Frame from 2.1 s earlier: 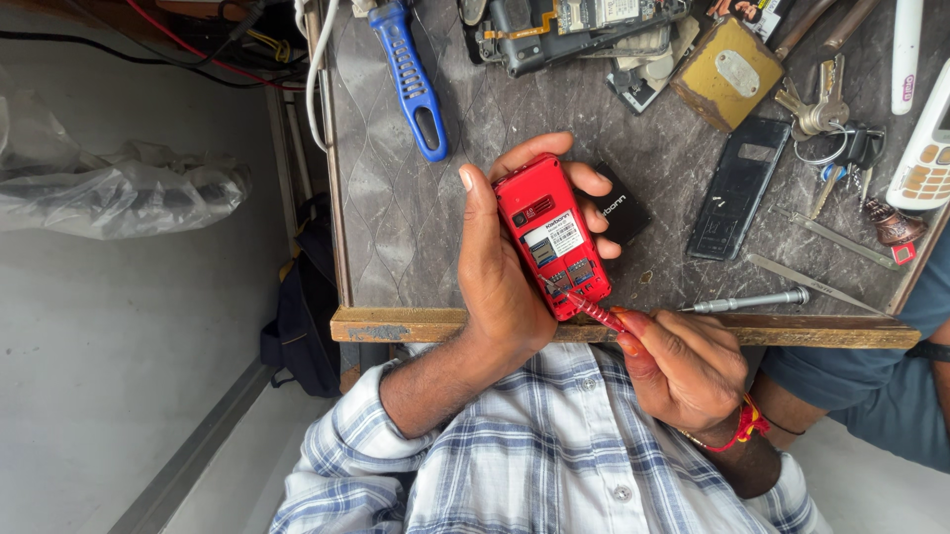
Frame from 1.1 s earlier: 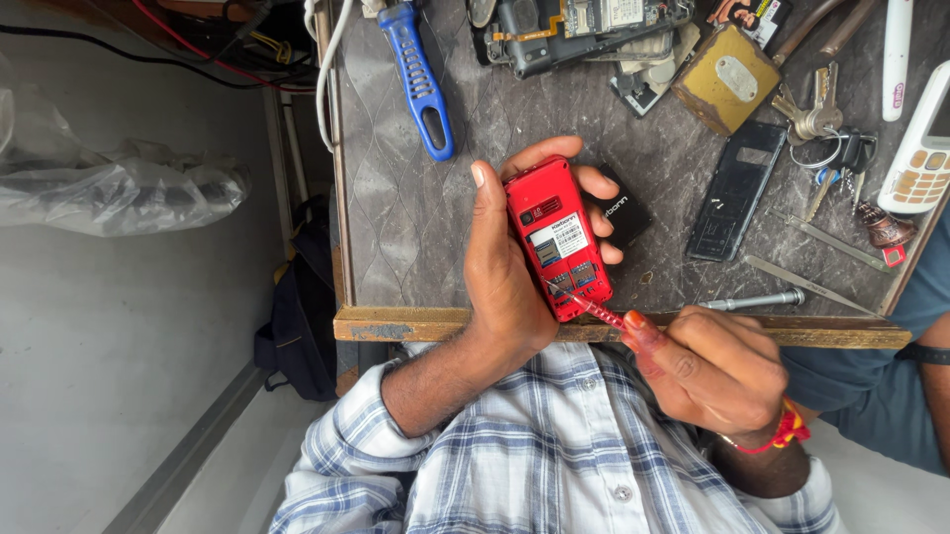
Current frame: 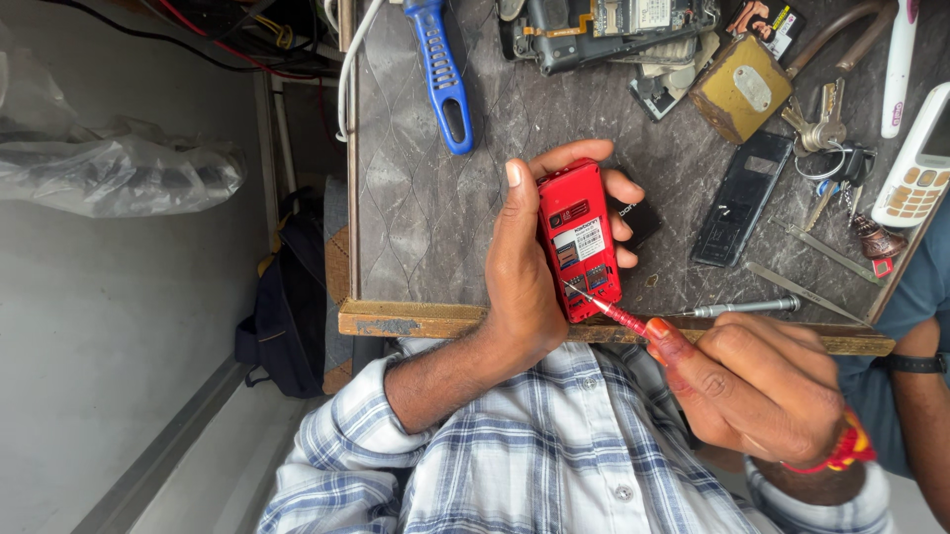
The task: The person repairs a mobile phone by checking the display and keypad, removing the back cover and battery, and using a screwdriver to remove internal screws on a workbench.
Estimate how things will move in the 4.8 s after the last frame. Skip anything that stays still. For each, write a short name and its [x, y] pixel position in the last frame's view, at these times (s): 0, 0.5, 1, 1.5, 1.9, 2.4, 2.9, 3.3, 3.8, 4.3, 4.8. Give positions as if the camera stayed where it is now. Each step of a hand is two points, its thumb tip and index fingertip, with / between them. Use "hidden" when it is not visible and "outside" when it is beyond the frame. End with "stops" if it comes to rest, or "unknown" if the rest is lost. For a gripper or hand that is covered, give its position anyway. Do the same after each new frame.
red mobile phone: [579, 240] [579, 238] [575, 231] [577, 220] [562, 207] [567, 208] [570, 215] [565, 211] [571, 198] [591, 204] [565, 206]
red precision screwdriver: [632, 323] [612, 306] [586, 280] hidden hidden hidden hidden hidden hidden hidden hidden
left hand: [506, 165]/[606, 148] [512, 161]/[604, 147] [508, 154]/[600, 142] [503, 152]/[596, 142] [496, 155]/[587, 146] [501, 155]/[593, 147] [502, 158]/[593, 150] [502, 156]/[593, 152] [505, 156]/[598, 153] [528, 163]/[622, 163] [496, 163]/[601, 156]
right hand: [663, 344]/[662, 330] [653, 344]/[646, 311] [662, 308]/[709, 312] [640, 324]/[638, 278] [612, 329]/[598, 264] [526, 279]/[580, 230] [565, 260]/[631, 313] [570, 266]/[629, 289] [517, 310]/[550, 285] [526, 351]/[537, 301] [524, 231]/[598, 226]

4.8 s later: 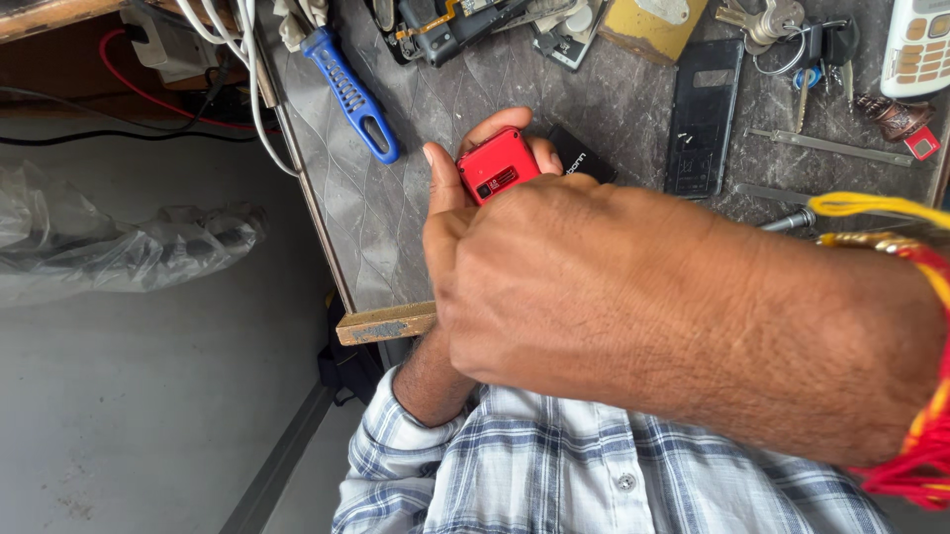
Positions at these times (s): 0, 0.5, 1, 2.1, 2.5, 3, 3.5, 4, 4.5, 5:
red mobile phone: [502, 172] [502, 169] [519, 184] [513, 213] [513, 208] [513, 206] [514, 203] [513, 203] [516, 202] [511, 192]
red precision screwdriver: hidden hidden hidden [538, 248] [561, 254] [558, 251] [553, 252] [548, 253] [548, 253] hidden
right hand: [501, 204]/[571, 180] [553, 312]/[535, 244] [522, 230]/[543, 216] [617, 311]/[575, 246] [641, 305]/[590, 255] [631, 304]/[585, 255] [629, 305]/[581, 253] [625, 312]/[568, 257] [621, 311]/[573, 256] [600, 311]/[586, 276]

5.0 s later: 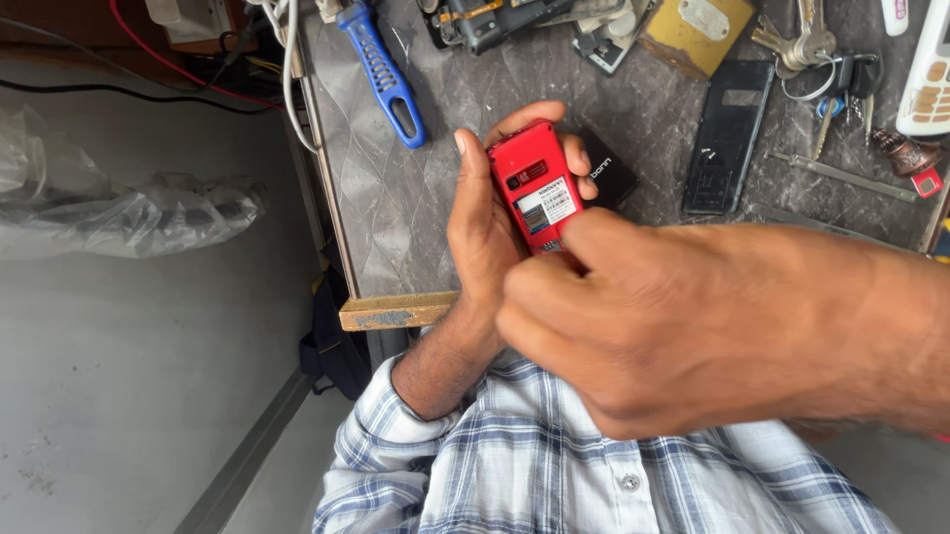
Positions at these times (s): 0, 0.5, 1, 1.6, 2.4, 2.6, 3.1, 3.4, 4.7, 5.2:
red mobile phone: [539, 196] [530, 177] [542, 192] [543, 226] [557, 210] [552, 201] [548, 202] [551, 203] [537, 198] [540, 196]
red precision screwdriver: hidden hidden hidden [738, 287] [768, 287] [776, 287] [776, 229] [778, 225] [635, 313] [631, 307]
left hand: [450, 135]/[554, 117] [451, 141]/[552, 124] [451, 144]/[548, 119] [444, 156]/[553, 133] [459, 149]/[562, 120] [449, 143]/[549, 106] [448, 144]/[547, 111] [452, 144]/[550, 111] [439, 141]/[536, 99] [446, 137]/[543, 95]
right hand: [625, 317]/[617, 282] [591, 277]/[600, 241] [496, 243]/[501, 225] [759, 322]/[757, 274] [823, 502]/[829, 480] [782, 308]/[799, 293] [775, 236]/[798, 214] [776, 233]/[797, 211] [646, 330]/[659, 305] [644, 322]/[655, 298]

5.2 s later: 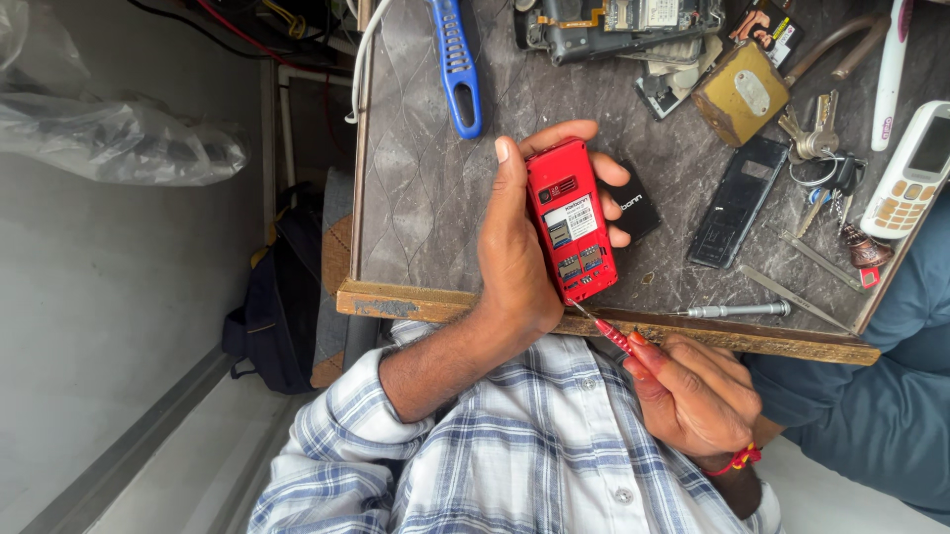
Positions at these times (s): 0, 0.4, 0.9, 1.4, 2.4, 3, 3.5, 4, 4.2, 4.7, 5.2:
red mobile phone: [570, 221] [570, 219] [576, 221] [579, 224] [579, 222] [591, 244] [579, 240] stops
red precision screwdriver: [620, 341] [622, 338] [640, 322] [632, 352] [669, 343] [691, 270] [736, 284] [881, 332] [808, 289] [799, 277] [796, 266]
left hand: [493, 144]/[590, 129] [498, 144]/[590, 127] [504, 144]/[597, 129] [509, 144]/[602, 132] [525, 150]/[600, 135] [653, 255]/[637, 173] [653, 245]/[618, 171] [653, 250]/[624, 175] [650, 255]/[624, 177] stops
right hand: [629, 356]/[646, 335] [634, 354]/[647, 335] [652, 325]/[648, 306] [648, 364]/[665, 345] [683, 347]/[690, 326] [731, 277]/[699, 268] [761, 307]/[757, 286] [891, 368]/[848, 313] [805, 304]/[781, 260] [790, 289]/[769, 247] [789, 282]/[772, 239]

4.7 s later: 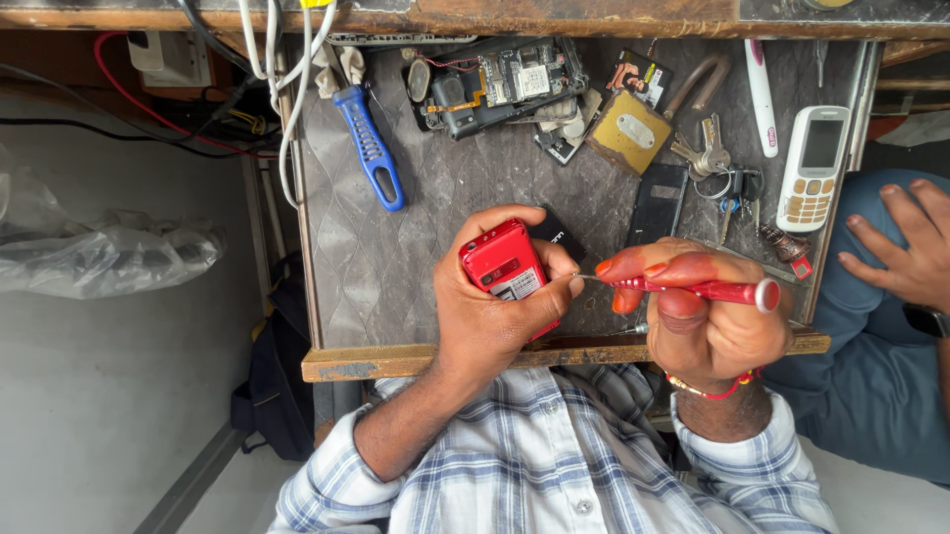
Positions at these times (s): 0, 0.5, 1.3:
red precision screwdriver: [686, 288] [682, 278] [681, 245]
right hand: [675, 301]/[662, 263] [674, 294]/[663, 255] [688, 252]/[665, 235]

